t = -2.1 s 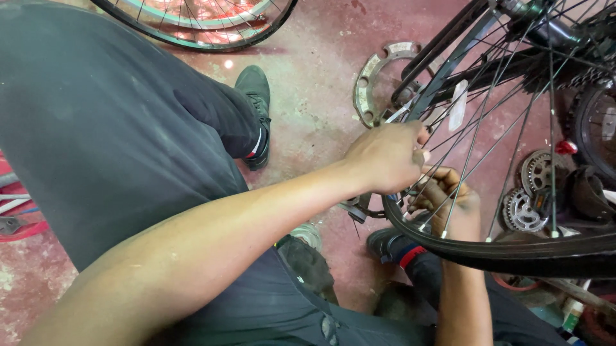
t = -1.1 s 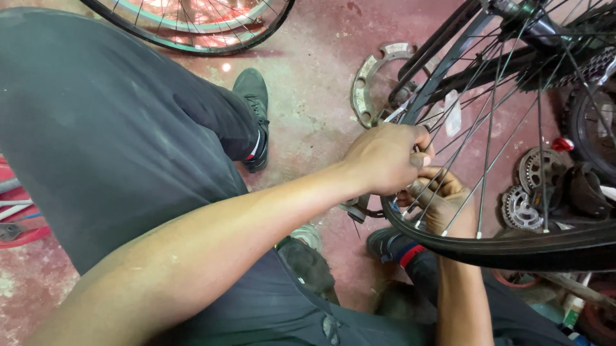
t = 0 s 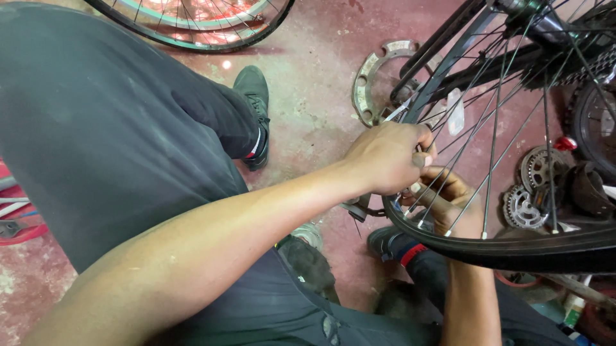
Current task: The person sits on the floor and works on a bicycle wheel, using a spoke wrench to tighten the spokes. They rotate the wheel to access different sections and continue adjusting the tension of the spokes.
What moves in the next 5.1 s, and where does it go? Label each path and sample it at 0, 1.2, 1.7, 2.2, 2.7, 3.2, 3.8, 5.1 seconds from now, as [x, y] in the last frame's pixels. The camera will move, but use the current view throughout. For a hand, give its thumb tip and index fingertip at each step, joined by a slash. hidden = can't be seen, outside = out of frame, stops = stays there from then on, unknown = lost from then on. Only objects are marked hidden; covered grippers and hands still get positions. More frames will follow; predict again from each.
small ring-shaped metal spoke wrench: [414, 187] [419, 184] [418, 183] [428, 179] [429, 176] [427, 175] [433, 170] [435, 174]
left hand: [427, 164]/[423, 159] [432, 165]/[426, 167] [430, 163]/[424, 164] [429, 148]/[428, 157] [485, 125]/[478, 137] [445, 105]/[436, 107] [447, 129]/[437, 119] [435, 124]/[436, 128]
right hand: [411, 186]/[421, 173] [409, 188]/[433, 170] [411, 180]/[432, 167] [436, 172]/[445, 170] [435, 174]/[440, 169] [417, 185]/[426, 159] [420, 176]/[437, 158] [429, 182]/[443, 161]

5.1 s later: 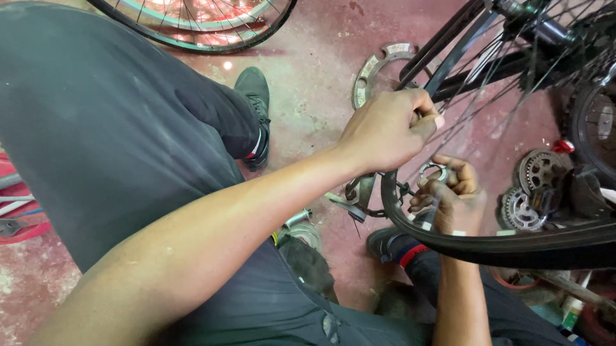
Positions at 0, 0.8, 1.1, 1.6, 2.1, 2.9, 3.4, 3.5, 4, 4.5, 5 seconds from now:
left hand: [431, 124]/[433, 128] [435, 119]/[429, 123] [443, 128]/[426, 122] [446, 153]/[430, 129] [424, 131]/[419, 128] [421, 137]/[422, 147] [421, 132]/[421, 145] [426, 135]/[425, 140] [438, 148]/[435, 149] [424, 147]/[425, 153] [413, 142]/[422, 140]

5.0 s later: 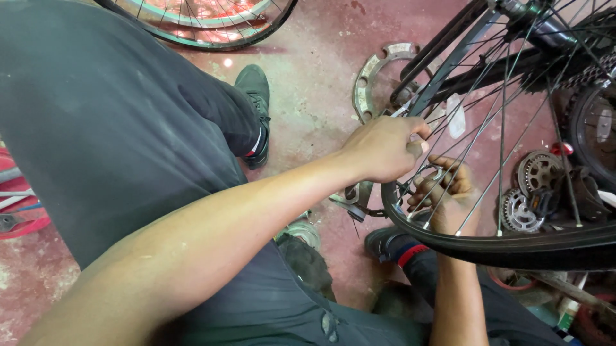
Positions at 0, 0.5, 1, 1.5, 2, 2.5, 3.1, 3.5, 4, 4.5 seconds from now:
black spoked bicycle wheel without tire: [514, 125] [512, 127] [503, 130] [512, 129] [517, 126] [516, 127] [510, 127] stops
small ring-shaped metal spoke wrench: [429, 176] [431, 177] [431, 179] [431, 181] [431, 181] [430, 180] [429, 181] [419, 186] [416, 187] [414, 188]
left hand: [417, 144]/[426, 143] [438, 150]/[437, 157] [508, 145]/[476, 158] [460, 158]/[447, 158] [412, 140]/[427, 133] [427, 143]/[426, 145] [438, 155]/[437, 163] [436, 154]/[429, 161] [436, 156]/[428, 161] [430, 148]/[430, 163]
right hand: [420, 181]/[435, 162] [422, 184]/[434, 168] [422, 187]/[429, 175] [422, 187]/[435, 173] [426, 188]/[436, 168] [421, 186]/[433, 166] [421, 186]/[433, 173] [409, 192]/[418, 178] [412, 195]/[413, 176] [401, 190]/[408, 178]

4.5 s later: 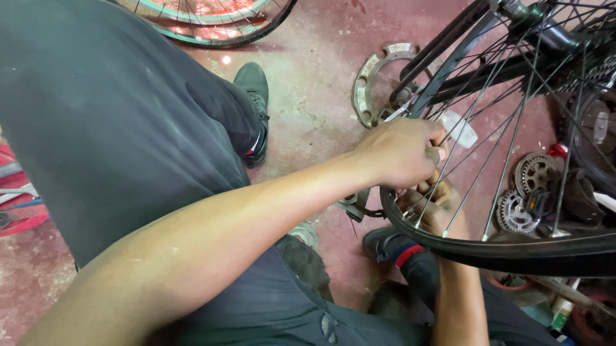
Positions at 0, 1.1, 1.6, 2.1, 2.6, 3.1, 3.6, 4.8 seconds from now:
black spoked bicycle wheel without tire: [513, 128] [513, 127] [513, 126] [515, 127] [512, 125] [508, 125] [518, 127] [556, 143]
small ring-shaped metal spoke wrench: [416, 189] [411, 194] [415, 195] [414, 194] [411, 191] [416, 180] [429, 176] [452, 184]
left hand: [434, 151]/[434, 166] [432, 174]/[417, 172] [430, 182]/[412, 170] [414, 176]/[400, 179] [418, 170]/[407, 175] [415, 153]/[411, 164] [418, 164]/[409, 169] [469, 119]/[451, 129]
right hand: [403, 192]/[409, 180] [408, 193]/[433, 166] [410, 192]/[426, 167] [411, 182]/[423, 169] [402, 178]/[411, 172] [405, 175]/[422, 168] [423, 174]/[439, 168] [461, 183]/[467, 171]

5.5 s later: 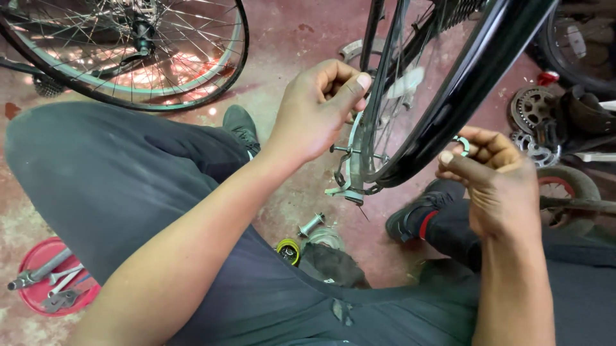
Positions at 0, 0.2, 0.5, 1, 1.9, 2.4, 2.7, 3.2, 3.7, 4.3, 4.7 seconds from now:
black spoked bicycle wheel without tire: [445, 67] [448, 72] [451, 73] [455, 71] [461, 57] [484, 49] [475, 56] [465, 58] stops
small ring-shaped metal spoke wrench: [457, 147] [459, 139] [466, 135] [479, 129] hidden hidden hidden hidden hidden [396, 154] [396, 153]
left hand: [363, 85]/[364, 91] [370, 90]/[373, 93] [378, 93]/[380, 96] [368, 110]/[374, 107] [381, 103]/[387, 106] [425, 129]/[430, 94] [396, 93]/[382, 73] [395, 106]/[395, 82] [423, 105]/[430, 74] [426, 104]/[424, 72] [424, 109]/[424, 84]
right hand: [450, 155]/[461, 133] [449, 153]/[464, 125] [449, 136]/[464, 120] [464, 129]/[473, 118] [454, 130]/[452, 121] [475, 109]/[458, 130] [448, 112]/[453, 122] [419, 134]/[423, 142] [401, 144]/[401, 159] [413, 175]/[403, 188] [391, 163]/[391, 167]

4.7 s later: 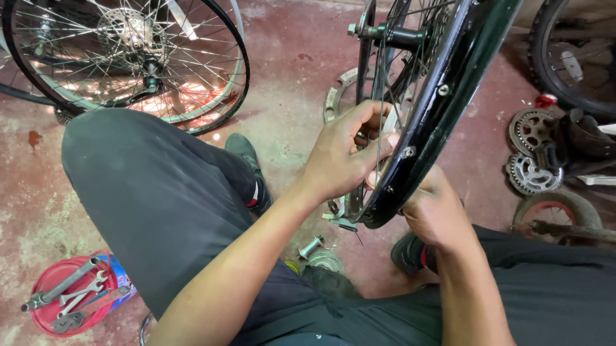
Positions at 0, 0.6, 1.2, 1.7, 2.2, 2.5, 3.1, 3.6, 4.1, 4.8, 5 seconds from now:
black spoked bicycle wheel without tire: [424, 91] [433, 92] [429, 94] [434, 106] [426, 113] [419, 113] [397, 114] [395, 115] [396, 116] [380, 121] [390, 121]
small ring-shaped metal spoke wrench: [376, 178] [382, 179] hidden hidden [395, 183] [398, 181] [398, 184] [397, 187] [396, 187] [389, 189] [387, 190]
left hand: [395, 139]/[395, 116] [398, 150]/[396, 128] [386, 148]/[381, 116] [359, 130]/[366, 129] [362, 111]/[362, 115] [350, 113]/[354, 122] [346, 114]/[356, 122] [351, 119]/[355, 131] [349, 120]/[352, 146] [341, 118]/[344, 130] [351, 128]/[354, 132]
right hand: [372, 187]/[373, 190] [380, 180]/[380, 190] [397, 176]/[398, 191] [391, 186]/[389, 183] [400, 175]/[395, 167] [404, 178]/[398, 167] [403, 175]/[399, 170] [397, 176]/[395, 173] [397, 178]/[391, 174] [389, 179]/[389, 177] [387, 178]/[386, 177]

